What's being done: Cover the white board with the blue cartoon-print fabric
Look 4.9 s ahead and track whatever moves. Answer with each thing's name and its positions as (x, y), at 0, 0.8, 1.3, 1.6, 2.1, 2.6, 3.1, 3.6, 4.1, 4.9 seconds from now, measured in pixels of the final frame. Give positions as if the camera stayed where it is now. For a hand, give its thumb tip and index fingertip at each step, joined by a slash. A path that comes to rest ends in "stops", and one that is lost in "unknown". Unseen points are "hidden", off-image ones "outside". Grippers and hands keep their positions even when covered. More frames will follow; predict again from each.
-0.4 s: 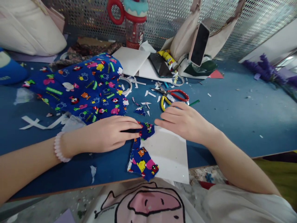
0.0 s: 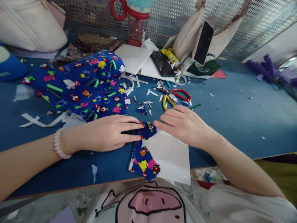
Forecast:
green craft knife: (193, 107) (192, 110) (193, 112) (195, 111) (193, 113) (182, 112) (180, 114) (185, 107) (172, 120) (174, 124)
right hand: (159, 124)/(157, 124) (158, 126)/(155, 125) (158, 127)/(155, 126) (158, 127)/(155, 126) (157, 128)/(154, 127) (158, 129)/(157, 130) (158, 128)/(155, 130) (163, 122)/(158, 124) (158, 130)/(156, 132) (157, 132)/(160, 134)

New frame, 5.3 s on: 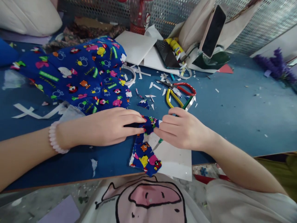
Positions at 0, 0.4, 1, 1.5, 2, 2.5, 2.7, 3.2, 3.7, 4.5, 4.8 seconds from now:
green craft knife: (176, 120) (168, 120) (175, 118) (182, 115) (193, 114) (196, 112) (197, 109) (200, 108) (203, 105) (205, 100) (192, 104)
left hand: (130, 131)/(143, 132) (130, 131)/(143, 132) (131, 131)/(144, 133) (130, 131)/(142, 133) (132, 132)/(144, 133) (132, 132)/(143, 133) (131, 132)/(143, 133) (131, 131)/(142, 133) (133, 132)/(143, 134) (133, 137)/(149, 134) (133, 136)/(151, 135)
right hand: (156, 129)/(160, 132) (155, 124)/(156, 127) (160, 128)/(160, 124) (160, 123)/(164, 128) (159, 127)/(162, 129) (161, 126)/(163, 128) (163, 124)/(166, 127) (166, 123)/(168, 125) (168, 120)/(169, 124) (172, 114)/(171, 118) (170, 112)/(168, 115)

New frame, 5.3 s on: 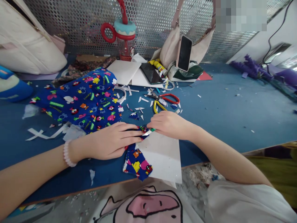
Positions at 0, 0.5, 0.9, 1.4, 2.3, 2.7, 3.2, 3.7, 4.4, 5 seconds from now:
green craft knife: (164, 121) (164, 122) (165, 122) (164, 121) (172, 109) (172, 108) (174, 108) (174, 113) (176, 113) (172, 113)
left hand: (126, 145)/(142, 142) (126, 146)/(141, 141) (127, 146)/(142, 141) (128, 147)/(141, 142) (128, 149)/(141, 143) (128, 148)/(141, 143) (128, 147)/(141, 142) (128, 148)/(141, 142) (129, 145)/(141, 142) (126, 144)/(135, 143)
right hand: (151, 127)/(150, 129) (149, 129)/(152, 130) (149, 129)/(150, 129) (148, 129)/(150, 129) (153, 121)/(155, 124) (153, 122)/(156, 125) (156, 119)/(157, 123) (152, 127)/(156, 131) (154, 127)/(158, 131) (158, 121)/(160, 127)

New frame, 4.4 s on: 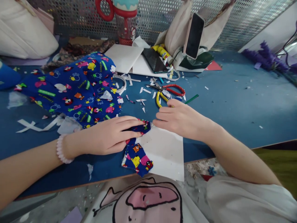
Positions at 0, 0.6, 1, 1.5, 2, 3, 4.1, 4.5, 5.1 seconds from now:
green craft knife: (182, 105) (178, 106) (176, 107) (181, 109) (187, 107) (180, 109) (184, 105) (178, 101) (175, 105)
left hand: (129, 140)/(142, 136) (126, 138)/(136, 137) (126, 136)/(135, 136) (126, 138)/(134, 137) (125, 136)/(134, 138) (123, 135)/(133, 138) (123, 134)/(133, 138) (129, 136)/(136, 137) (139, 122)/(146, 128)
right hand: (157, 120)/(161, 125) (162, 115)/(163, 121) (153, 122)/(153, 125) (153, 124)/(157, 128) (161, 120)/(165, 127) (154, 124)/(160, 129) (161, 119)/(164, 123) (161, 105)/(159, 108) (162, 108)/(159, 110)

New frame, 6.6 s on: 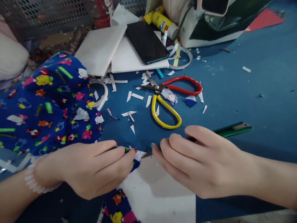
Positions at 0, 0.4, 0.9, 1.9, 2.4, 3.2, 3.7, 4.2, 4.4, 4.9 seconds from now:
white board with fabric patches: (153, 195) (153, 193) (152, 193) (153, 206) (142, 212) (140, 213) stops
green craft knife: (200, 139) (203, 140) (202, 139) (207, 122) (192, 105) (198, 108) (208, 121) stops
small blue fabric scrap: (81, 115) (81, 115) (81, 115) (81, 115) (81, 115) (84, 111) (80, 114) (122, 159) (126, 166) (139, 160)
left hand: (126, 183)/(133, 171) (116, 179)/(134, 174) (120, 173)/(129, 170) (130, 158)/(138, 147) (115, 154)/(128, 148) (89, 116)/(98, 107) (78, 113)/(85, 98) (116, 157)/(123, 141) (121, 161)/(127, 161) (125, 155)/(134, 150)
right hand: (168, 165)/(159, 158) (171, 167)/(159, 159) (169, 163)/(161, 157) (169, 134)/(161, 131) (182, 100)/(172, 97) (191, 105)/(177, 95) (188, 106)/(178, 101) (141, 159)/(139, 145) (135, 158)/(135, 154) (147, 155)/(152, 151)

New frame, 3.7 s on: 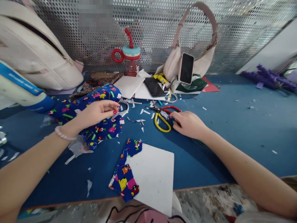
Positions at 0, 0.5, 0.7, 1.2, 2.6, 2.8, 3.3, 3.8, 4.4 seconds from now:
small blue fabric scrap: (116, 115) (143, 135) (144, 139) (148, 141) stops
left hand: (119, 113)/(120, 107) (140, 133)/(144, 127) (142, 137)/(145, 136) (141, 138)/(145, 138) (145, 139)/(148, 140) (145, 139)/(148, 141) (144, 140)/(147, 142) stops
right hand: (176, 121)/(170, 119) (151, 138)/(149, 133) (149, 134)/(147, 138) (153, 138)/(155, 140) (154, 144)/(155, 144) (154, 144)/(155, 144) (154, 144)/(154, 145) (154, 144)/(154, 145) (154, 149)/(147, 149)

